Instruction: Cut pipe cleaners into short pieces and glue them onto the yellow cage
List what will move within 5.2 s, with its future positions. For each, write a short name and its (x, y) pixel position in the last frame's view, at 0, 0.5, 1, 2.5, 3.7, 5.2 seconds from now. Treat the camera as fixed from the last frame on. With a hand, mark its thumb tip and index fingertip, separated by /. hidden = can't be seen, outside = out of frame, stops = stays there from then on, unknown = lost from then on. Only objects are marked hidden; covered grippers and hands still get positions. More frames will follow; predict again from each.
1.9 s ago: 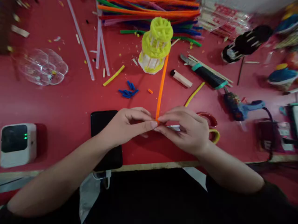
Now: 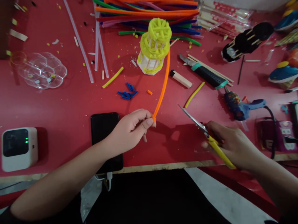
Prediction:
long orange pipe cleaner: (165, 84) (176, 88) (173, 86) (175, 83) (176, 45) (158, 72)
scissors with red and yellow handles: (206, 133) (198, 149) (196, 152) (187, 132) (189, 133) (189, 133)
short orange pipe cleaner pieces: hidden hidden hidden (144, 108) (152, 116) hidden
left hand: (154, 120)/(150, 130) (157, 129)/(153, 139) (157, 130)/(154, 137) (145, 110)/(146, 119) (155, 120)/(148, 126) (160, 128)/(155, 128)
right hand: (197, 140)/(212, 140) (192, 160)/(206, 160) (191, 164)/(199, 164) (191, 138)/(194, 133) (164, 115)/(154, 118) (153, 125)/(147, 124)

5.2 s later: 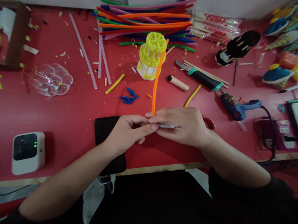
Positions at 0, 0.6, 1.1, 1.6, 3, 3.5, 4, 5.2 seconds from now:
long orange pipe cleaner: (157, 78) (154, 81) (159, 79) (161, 83) (167, 96) (162, 75) (162, 75) (167, 54)
scissors with red and yellow handles: (175, 126) (175, 126) (175, 126) (199, 129) (196, 147) (196, 143) (208, 126) (208, 126)
short orange pipe cleaner pieces: hidden hidden hidden hidden hidden (156, 133) (148, 115) (153, 123)
left hand: (160, 129)/(156, 129) (163, 137)/(153, 143) (159, 129)/(154, 137) (161, 132)/(161, 135) (161, 139)/(157, 146) (160, 137)/(157, 144) (156, 119)/(153, 122) (163, 126)/(160, 129)
right hand: (154, 126)/(148, 126) (154, 132)/(147, 130) (191, 132)/(187, 122) (207, 136)/(206, 137) (195, 150)/(211, 154) (196, 145)/(205, 148) (197, 111)/(191, 120) (162, 123)/(157, 122)

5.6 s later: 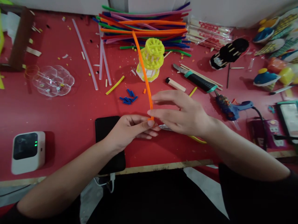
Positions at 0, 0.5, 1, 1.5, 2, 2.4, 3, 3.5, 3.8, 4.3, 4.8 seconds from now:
long orange pipe cleaner: (145, 75) (143, 64) (139, 71) (150, 61) (171, 61) (188, 54) (203, 62) (188, 69) (182, 74) (166, 69) (166, 69)
scissors with red and yellow handles: (169, 128) (169, 128) (169, 128) (169, 128) (169, 128) (194, 127) (191, 136) (191, 137) (191, 140) (190, 143) (188, 128)
short orange pipe cleaner pieces: (150, 120) (151, 122) (151, 121) (150, 120) (149, 119) (150, 120) (153, 127) (154, 129) (154, 129) (154, 131) (149, 119)
left hand: (158, 122)/(157, 126) (161, 126)/(160, 125) (160, 127)/(156, 129) (158, 125)/(155, 127) (154, 122)/(153, 128) (154, 123)/(156, 124) (157, 131)/(161, 129) (157, 133)/(160, 133) (157, 134)/(160, 134) (156, 133)/(157, 137) (154, 123)/(155, 122)
right hand: (160, 117)/(151, 114) (153, 127)/(147, 126) (154, 126)/(145, 125) (152, 125)/(145, 121) unknown

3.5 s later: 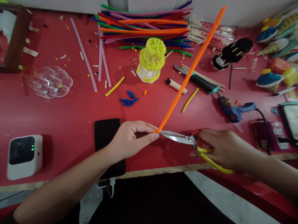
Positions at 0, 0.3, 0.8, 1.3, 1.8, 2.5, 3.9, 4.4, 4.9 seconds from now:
long orange pipe cleaner: (191, 70) (185, 76) (168, 71) (168, 71) (167, 69) (206, 60) (157, 60) (155, 65) (152, 70)
scissors with red and yellow handles: (194, 141) (193, 143) (192, 146) (190, 130) stops
short orange pipe cleaner pieces: (156, 132) (156, 132) (155, 134) (150, 121) (149, 120) (151, 124) (150, 125) (153, 128) (154, 129)
left hand: (159, 137)/(161, 136) (159, 137)/(162, 138) (158, 136)/(158, 141) (155, 126)/(157, 124) (155, 124)/(154, 123) (158, 127)/(154, 128) (161, 133)/(162, 129) (166, 136)/(165, 130) (163, 136)/(164, 131)
right hand: (189, 148)/(199, 147) (191, 146)/(201, 149) (195, 146)/(201, 152) (206, 117)/(203, 124) (161, 87)/(163, 94) (166, 123)/(159, 123) (154, 132)/(149, 126) stops

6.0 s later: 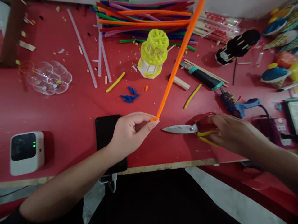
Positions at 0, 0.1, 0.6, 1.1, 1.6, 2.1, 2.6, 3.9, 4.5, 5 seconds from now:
long orange pipe cleaner: (178, 61) (175, 61) (221, 72) (212, 65) (207, 65) (176, 88) (180, 63) stops
scissors with red and yellow handles: (195, 129) (204, 128) (199, 134) (198, 133) (196, 134) (193, 140) (197, 125) (211, 121) stops
short orange pipe cleaner pieces: (153, 119) (152, 119) (157, 123) (158, 125) (157, 125) (157, 127) (153, 117) (155, 90) (147, 88) (160, 88)
left hand: (156, 123)/(158, 123) (156, 122)/(158, 123) (158, 126)/(163, 127) (159, 128)/(164, 129) (159, 128)/(165, 129) (158, 130)/(161, 133) (157, 118)/(159, 120) (148, 94)/(153, 87) (142, 91)/(147, 90) (158, 89)/(157, 86)
right hand: (204, 130)/(206, 128) (205, 130)/(214, 133) (196, 141)/(208, 139) (196, 140)/(210, 138) (195, 142)/(207, 139) (188, 144)/(199, 147) (200, 131)/(205, 126) (168, 90)/(153, 85) (158, 94)/(156, 96) (165, 88)/(159, 91)

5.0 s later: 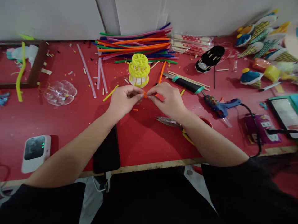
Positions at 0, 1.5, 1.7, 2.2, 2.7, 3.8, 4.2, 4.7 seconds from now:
long orange pipe cleaner: (162, 73) (162, 55) (114, 56) (108, 78) (110, 76) (129, 73) (124, 68) (126, 72)
short orange pipe cleaner pieces: (145, 95) (132, 104) stops
left hand: (145, 96)/(144, 94) (143, 93)/(141, 94) (128, 89)/(129, 93) (137, 105)/(134, 99) (139, 110)/(134, 109) (142, 114)/(132, 112) (143, 115)/(132, 112) (143, 115)/(127, 110)
right hand: (150, 96)/(146, 98) (152, 100)/(137, 92) (143, 100)/(141, 100) (147, 100)/(144, 101) (140, 112)/(141, 112) (140, 117)/(137, 116) (141, 115)/(138, 116) (151, 116)/(146, 115)

